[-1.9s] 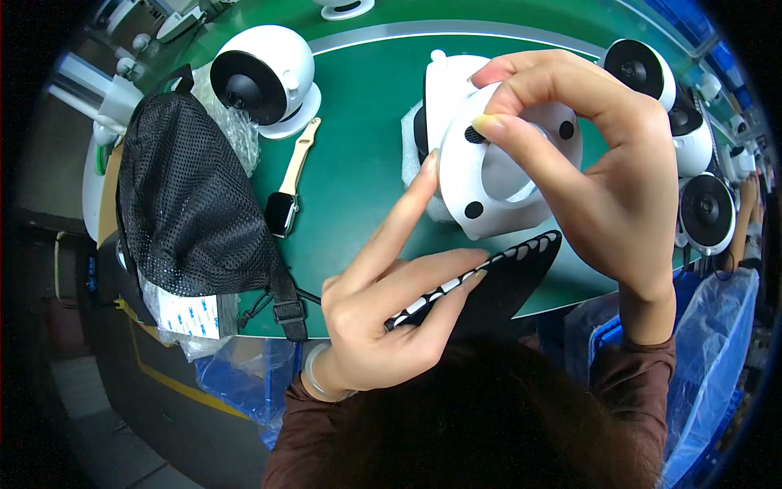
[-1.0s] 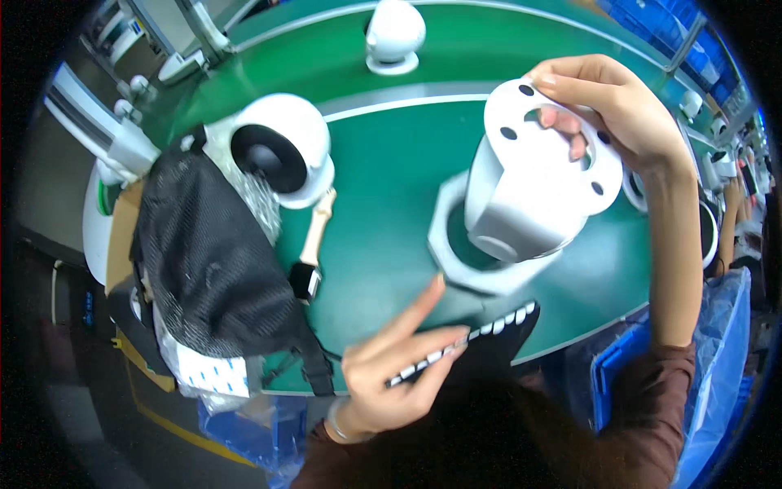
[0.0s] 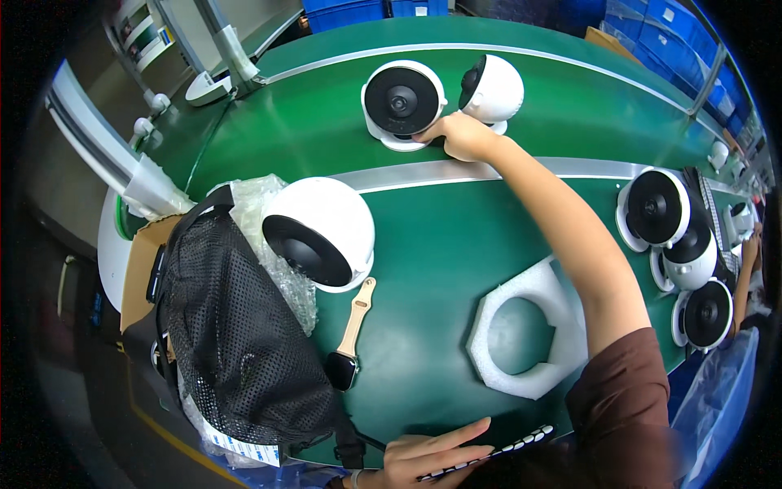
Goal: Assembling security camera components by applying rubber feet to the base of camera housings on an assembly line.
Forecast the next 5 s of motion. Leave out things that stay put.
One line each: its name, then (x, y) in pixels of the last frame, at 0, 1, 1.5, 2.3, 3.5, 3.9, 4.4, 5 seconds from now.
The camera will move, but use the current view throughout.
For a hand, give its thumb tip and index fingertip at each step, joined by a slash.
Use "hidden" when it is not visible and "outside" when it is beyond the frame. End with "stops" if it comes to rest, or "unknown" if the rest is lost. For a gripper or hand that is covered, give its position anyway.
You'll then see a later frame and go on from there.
white round camera housing with ring base: (403, 104) (489, 126) (489, 126) (489, 126) hidden hidden hidden hidden
white round camera housing with ring base: (491, 90) (598, 317) (555, 345) (551, 339) (551, 339) (551, 339) (560, 342) (561, 355)
black sheet of adhesive rubber feet: (501, 461) (488, 456) (494, 451) (543, 454) (543, 466) (537, 465) (539, 437) (538, 439)
round black rubber foot: hidden hidden hidden hidden hidden hidden (553, 388) (541, 404)
left hand: (479, 460)/(484, 453) (466, 451)/(472, 440) (475, 439)/(469, 433) (497, 446)/(496, 433) (496, 446)/(512, 439) (493, 445)/(504, 436) (512, 418)/(518, 411) (515, 419)/(520, 411)
right hand: (452, 142)/(419, 142) (623, 291)/(611, 256) (573, 363)/(590, 297) (591, 432)/(606, 411) (551, 446)/(564, 444) (543, 447)/(555, 447) (566, 373)/(570, 363) (553, 390)/(559, 388)

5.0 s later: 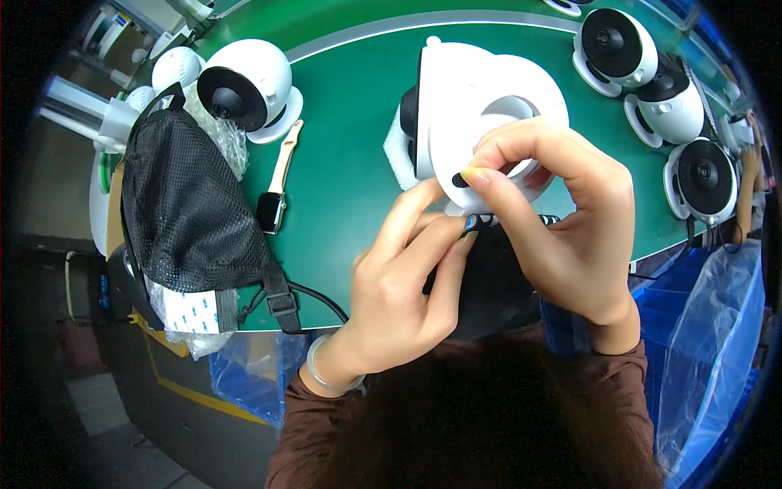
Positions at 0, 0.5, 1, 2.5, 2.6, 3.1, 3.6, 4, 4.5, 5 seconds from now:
black sheet of adhesive rubber feet: (495, 275) (479, 289) (469, 314) (481, 268) (480, 268) (467, 295) (478, 312) (458, 266) (489, 259) (489, 260)
left hand: (458, 243)/(459, 227) (420, 273)/(428, 261) (431, 284)/(440, 271) (423, 249)/(432, 224) (422, 250)/(431, 224) (415, 305)/(409, 267) (447, 293)/(463, 275) (419, 253)/(428, 230) (439, 233)/(452, 211) (439, 232)/(447, 213)
right hand: (485, 174)/(490, 166) (537, 203)/(531, 164) (500, 285)/(503, 274) (539, 184)/(543, 182) (535, 182)/(546, 185) (513, 281)/(520, 251) (505, 286)/(515, 279) (570, 223)/(571, 212) (554, 117)/(555, 113) (553, 124)/(558, 120)

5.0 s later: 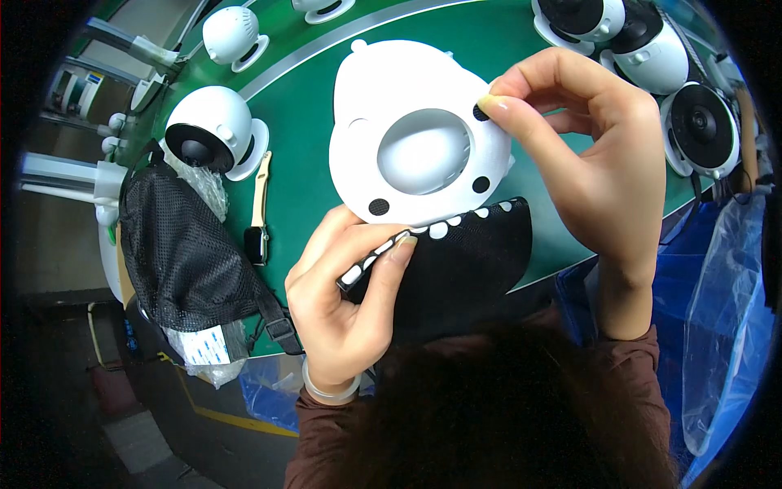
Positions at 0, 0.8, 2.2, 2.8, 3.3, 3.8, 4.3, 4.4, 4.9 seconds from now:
white round camera housing with ring base: (419, 137) (420, 132) (344, 128) (294, 121) (245, 3) outside outside stops
white round camera housing with ring base: (324, 7) (324, 7) (324, 7) (324, 7) (324, 7) (324, 7) outside outside (368, 136)
black sheet of adhesive rubber feet: (455, 267) (425, 319) (441, 275) (441, 277) (421, 316) (431, 335) (429, 332) (430, 325) (422, 300)
round black rubber foot: (379, 207) (379, 207) (379, 207) (391, 186) hidden hidden hidden hidden hidden
left hand: (399, 246)/(399, 227) (401, 306)/(392, 284) (417, 245)/(409, 224) (412, 259)/(406, 240) (404, 312)/(396, 288) (401, 340)/(402, 318) (397, 327)/(394, 305) (397, 323)/(394, 302) (390, 293)/(380, 272)
right hand: (492, 105)/(501, 98) (484, 283)/(483, 278) (409, 115)/(414, 104) (401, 60)/(406, 65) (277, 13)/(271, 3) (356, 18)/(353, 19) outside outside (380, 149)/(413, 84)

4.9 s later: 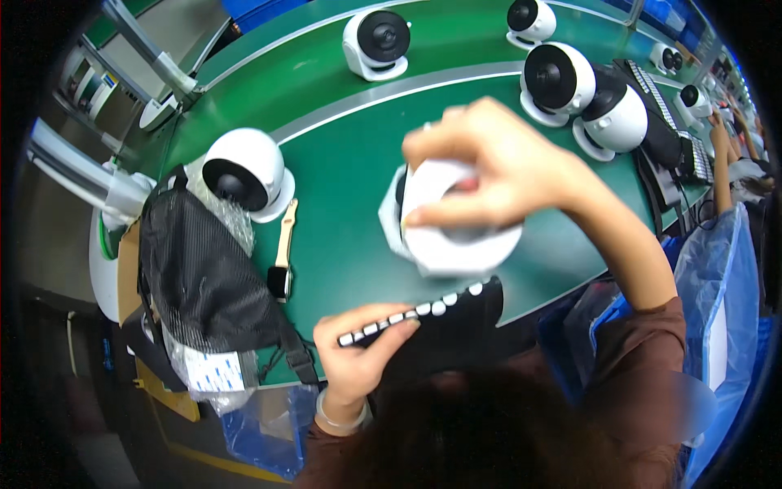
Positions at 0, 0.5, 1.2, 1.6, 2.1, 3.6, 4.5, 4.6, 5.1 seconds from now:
black sheet of adhesive rubber feet: (437, 328) (441, 348) (468, 334) (440, 315) (459, 313) (449, 331) (442, 325) (444, 325) (444, 310)
round black rubber foot: hidden hidden hidden hidden hidden hidden (496, 294) (497, 300) (506, 188)
left hand: (411, 323)/(405, 305) (415, 332)/(408, 310) (437, 314)/(431, 301) (414, 294)/(412, 278) (437, 296)/(437, 281) (409, 333)/(405, 315) (411, 312)/(403, 297) (410, 311)/(402, 296) (411, 300)/(409, 286)
right hand: (427, 210)/(447, 164) (490, 314)/(485, 283) (506, 290)/(509, 283) (525, 286)/(528, 280) (506, 229)/(508, 224) (506, 300)/(507, 280) (511, 292)/(520, 288) (514, 297)/(523, 292) (517, 184)/(517, 175)

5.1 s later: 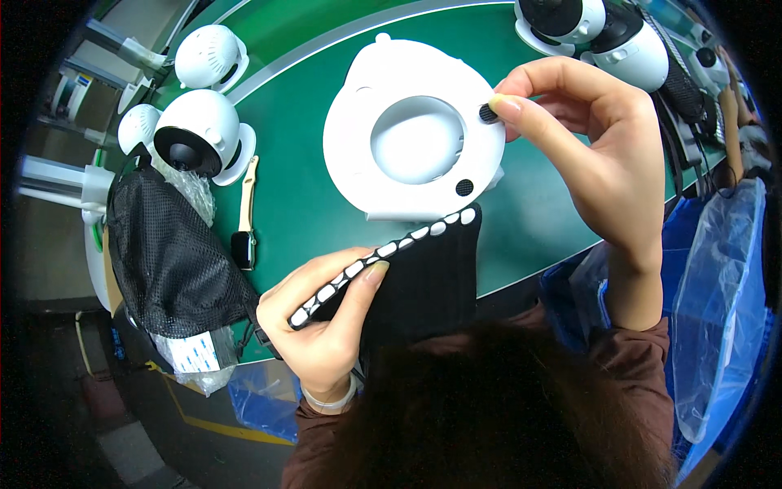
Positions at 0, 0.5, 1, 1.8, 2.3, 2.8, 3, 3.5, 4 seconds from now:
black sheet of adhesive rubber feet: (415, 279) (426, 269) (424, 268) (418, 298) (450, 315) (445, 320) (447, 319) (435, 316) (435, 317)
left hand: (374, 266)/(369, 250) (387, 259)/(386, 231) (387, 251)/(388, 224) (388, 293)/(374, 259) (411, 291)/(403, 276) (388, 284)/(387, 279) (386, 283)/(383, 279) (382, 291)/(386, 273) (382, 285)/(383, 270)
right hand: (504, 108)/(505, 98) (498, 113)/(504, 99) (501, 116)/(501, 104) (485, 276)/(497, 210) (468, 297)/(450, 256) (459, 282)/(448, 273) (449, 276)/(443, 261) (446, 269)/(437, 263) (436, 275)/(431, 262)

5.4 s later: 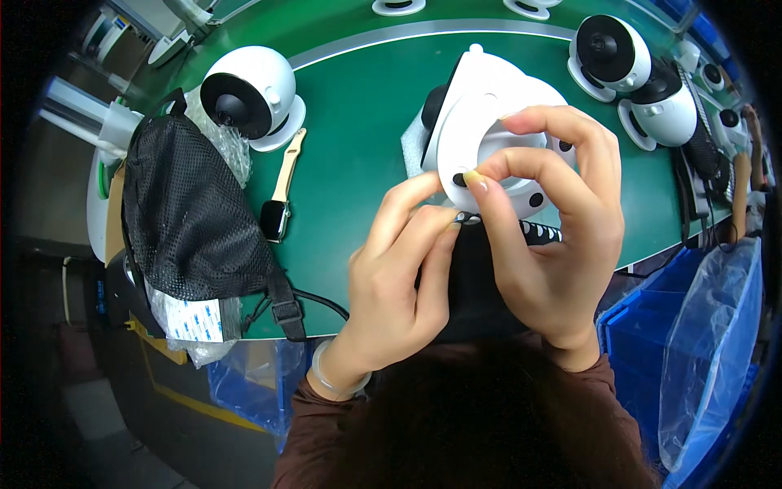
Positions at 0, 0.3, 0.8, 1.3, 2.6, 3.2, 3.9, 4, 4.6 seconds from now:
white round camera housing with ring base: (495, 132) (494, 132) (498, 135) (498, 135) (497, 129) (496, 130) outside outside outside
black sheet of adhesive rubber feet: (483, 279) (480, 276) (468, 285) (470, 294) (501, 255) (502, 266) (451, 292) stops
left hand: (443, 231)/(453, 216) (444, 229)/(456, 216) (395, 257)/(413, 247) (432, 251)/(441, 242) (444, 215)/(442, 208) (448, 214)/(444, 211) (386, 272)/(397, 269) (382, 275)/(393, 273) (384, 278)/(393, 277)
right hand: (492, 180)/(503, 169) (488, 178)/(498, 165) (519, 236)/(525, 208) (493, 256)/(494, 244) (513, 102)/(515, 97) (489, 97)/(490, 85) outside outside (391, 17)/(370, 12)

